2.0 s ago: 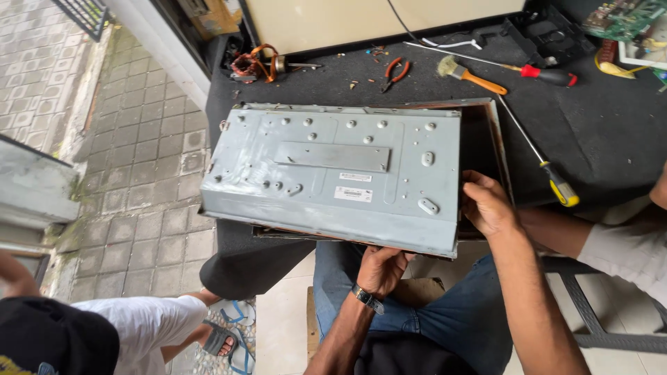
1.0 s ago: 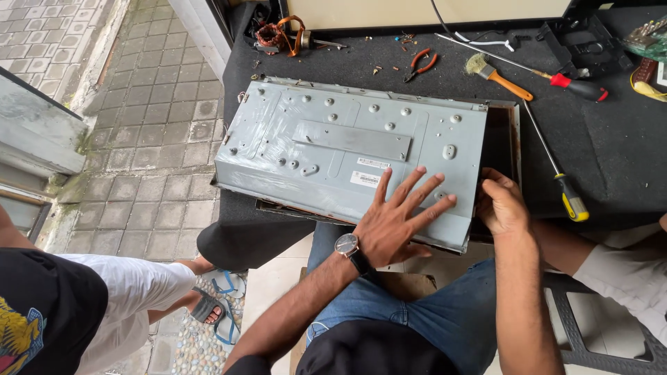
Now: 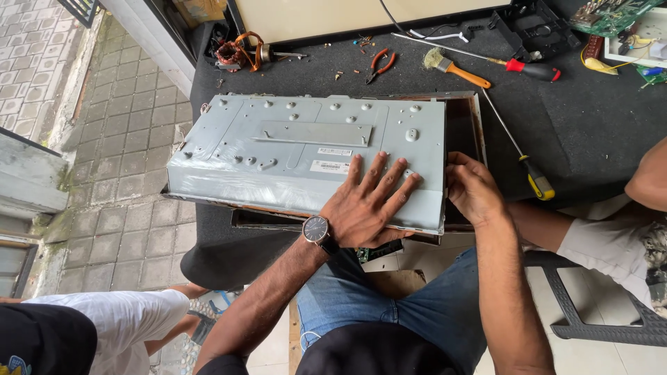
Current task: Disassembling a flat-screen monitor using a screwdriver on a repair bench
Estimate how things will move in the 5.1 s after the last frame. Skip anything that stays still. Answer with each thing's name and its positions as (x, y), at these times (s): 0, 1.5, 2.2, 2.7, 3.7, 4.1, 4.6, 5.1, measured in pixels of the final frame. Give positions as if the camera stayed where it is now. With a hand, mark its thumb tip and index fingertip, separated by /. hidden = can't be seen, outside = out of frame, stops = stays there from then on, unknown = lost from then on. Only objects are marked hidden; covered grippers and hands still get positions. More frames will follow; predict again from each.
yellow and black screwdriver: (523, 158) (523, 158) (523, 158) (523, 158) (523, 157) (565, 158) (557, 199) (525, 222)
left hand: (412, 240)/(416, 177) (413, 241)/(415, 184) (411, 244)/(414, 187) (414, 243)/(416, 187) (413, 240)/(414, 193) stops
right hand: (449, 170)/(442, 158) (451, 145)/(445, 138) (450, 145)/(441, 136) (445, 147)/(439, 139) (521, 180)/(540, 169) (590, 163)/(619, 149) (575, 220)/(586, 220) (540, 247)/(540, 248)

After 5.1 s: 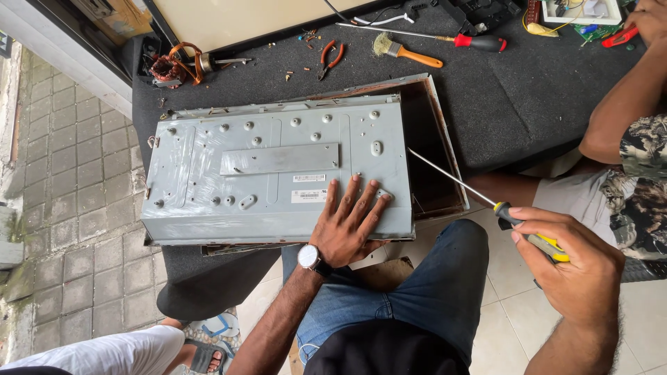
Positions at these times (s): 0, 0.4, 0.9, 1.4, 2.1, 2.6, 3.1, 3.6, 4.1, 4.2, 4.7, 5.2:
yellow and black screwdriver: (499, 207) (502, 208) (497, 208) (485, 211) (490, 188) (488, 153) (465, 206) (468, 199) (515, 239) (513, 240) (508, 247) (458, 231)
left hand: (394, 242)/(387, 195) (393, 242)/(387, 196) (394, 242)/(388, 195) (394, 240)/(390, 196) (397, 237)/(392, 191) (397, 229)/(394, 185) (388, 227)/(380, 185) (388, 226)/(380, 181) (389, 220)/(377, 179) stops
right hand: (518, 228)/(518, 230) (523, 229)/(521, 234) (517, 231)/(511, 237) (505, 232)/(499, 246) (502, 208)/(502, 200) (488, 153)/(488, 156) (474, 225)/(466, 196) (481, 219)/(467, 192) (534, 258)/(514, 233) (529, 259)/(510, 233) (526, 267)/(509, 238) (476, 258)/(461, 233)

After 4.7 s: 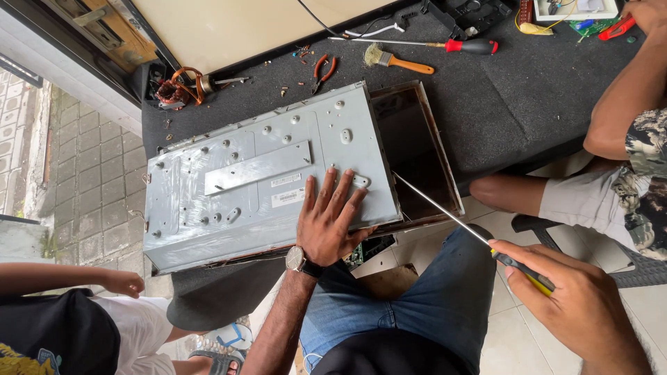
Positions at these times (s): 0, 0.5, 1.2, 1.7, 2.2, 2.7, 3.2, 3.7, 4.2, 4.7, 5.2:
yellow and black screwdriver: (493, 250) (441, 235) (419, 202) (413, 182) (418, 174) (417, 183) (417, 183) (440, 208) (492, 255) (454, 212) (450, 211)
left hand: (378, 226)/(364, 188) (376, 226)/(365, 188) (373, 235)/(364, 200) (371, 240)/(364, 204) (369, 241)/(366, 204) (373, 240)/(367, 206) (363, 243)/(367, 204) (364, 240)/(366, 195) stops
right hand: (513, 270)/(494, 241) (461, 262)/(445, 237) (430, 210)/(422, 194) (425, 185)/(416, 173) (431, 175)/(422, 165) (419, 190)/(434, 193) (419, 187)/(429, 185) (447, 216)/(456, 220) (511, 270)/(510, 244) (470, 225)/(466, 203) (465, 225)/(461, 202)

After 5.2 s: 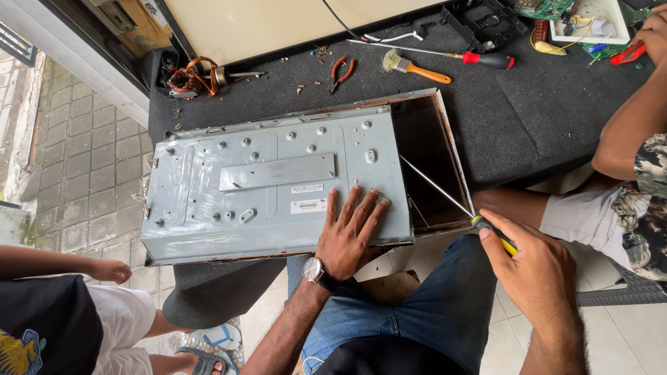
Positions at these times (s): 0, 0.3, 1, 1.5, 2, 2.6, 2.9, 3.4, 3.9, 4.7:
grey metal monitor back panel: (278, 185) (277, 186) (277, 188) (277, 189) (275, 188) (269, 194) (267, 197) (266, 203) (269, 203) (297, 167)
yellow and black screwdriver: (475, 219) (477, 219) (448, 222) (446, 226) (513, 192) (484, 133) (493, 152) stops
left hand: (382, 246)/(384, 201) (384, 245)/(383, 200) (382, 242)/(388, 206) (380, 244)/(389, 205) (377, 248)/(382, 208) (376, 260)/(379, 222) (371, 270)/(375, 226) (364, 267)/(366, 232) (372, 265)/(373, 233) (424, 185)/(417, 149)
right hand: (490, 233)/(485, 211) (491, 232)/(484, 211) (455, 239)/(454, 221) (450, 248)/(455, 222) (515, 210)/(521, 188) (481, 154)/(485, 138) (408, 137)/(397, 147) (394, 137)/(366, 154) (382, 136)/(382, 145) (338, 234)/(317, 216)

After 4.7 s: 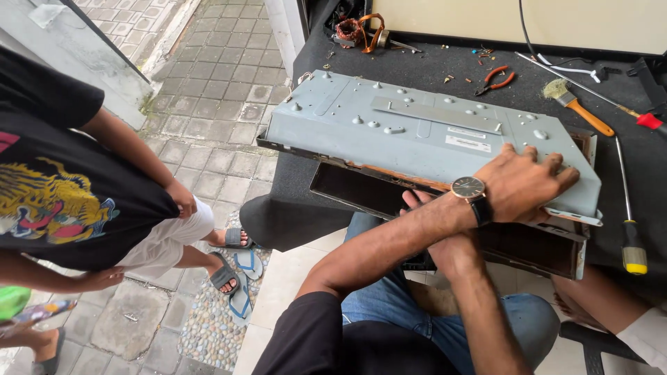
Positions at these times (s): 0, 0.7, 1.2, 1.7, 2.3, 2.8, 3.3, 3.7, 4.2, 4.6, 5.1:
grey metal monitor back panel: (432, 141) (440, 127) (439, 127) (441, 125) (456, 116) (460, 119) (454, 127) (452, 135) stops
left hand: (548, 214)/(564, 176) (585, 193)/(597, 144) (473, 130)/(452, 155) (334, 122)/(344, 136) (363, 143)/(368, 148) (372, 156)/(375, 160) (355, 174)/(350, 180) (369, 184)/(365, 191) stops
right hand: (444, 215)/(427, 192) (460, 162)/(446, 157) (455, 157)/(456, 158) (451, 163)/(456, 159) (488, 164)/(491, 159) (495, 169)/(496, 164) (490, 181)/(489, 173) (483, 190)/(482, 182) (482, 193)/(479, 182) (481, 193)/(477, 174) (481, 193)/(477, 172)

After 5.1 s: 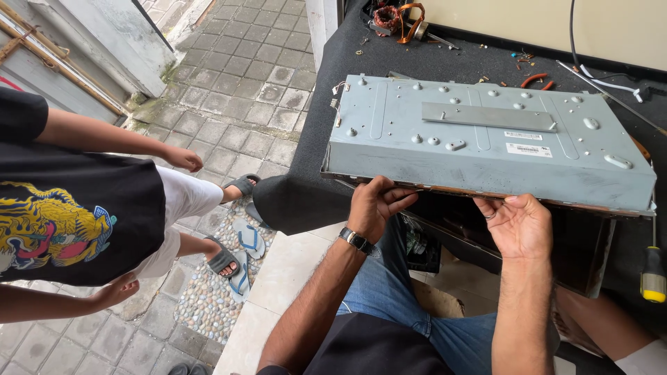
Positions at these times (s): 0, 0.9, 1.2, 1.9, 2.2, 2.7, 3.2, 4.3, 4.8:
grey metal monitor back panel: (488, 141) (487, 142) (486, 141) (504, 143) (511, 147) stops
left hand: (390, 182)/(388, 189) (395, 190)/(385, 197) (396, 192)/(386, 202) (434, 205)/(429, 206) (437, 209)/(434, 202) (395, 203)/(392, 200) (400, 199)/(395, 194) (402, 203)/(394, 195) (400, 209)/(389, 198)
right hand: (509, 201)/(507, 180) (507, 204)/(503, 185) (507, 203)/(507, 190) (447, 208)/(456, 217) (458, 208)/(464, 204) (464, 212)/(472, 198) (465, 209)/(474, 193) (463, 208)/(473, 190) (459, 212)/(468, 196)

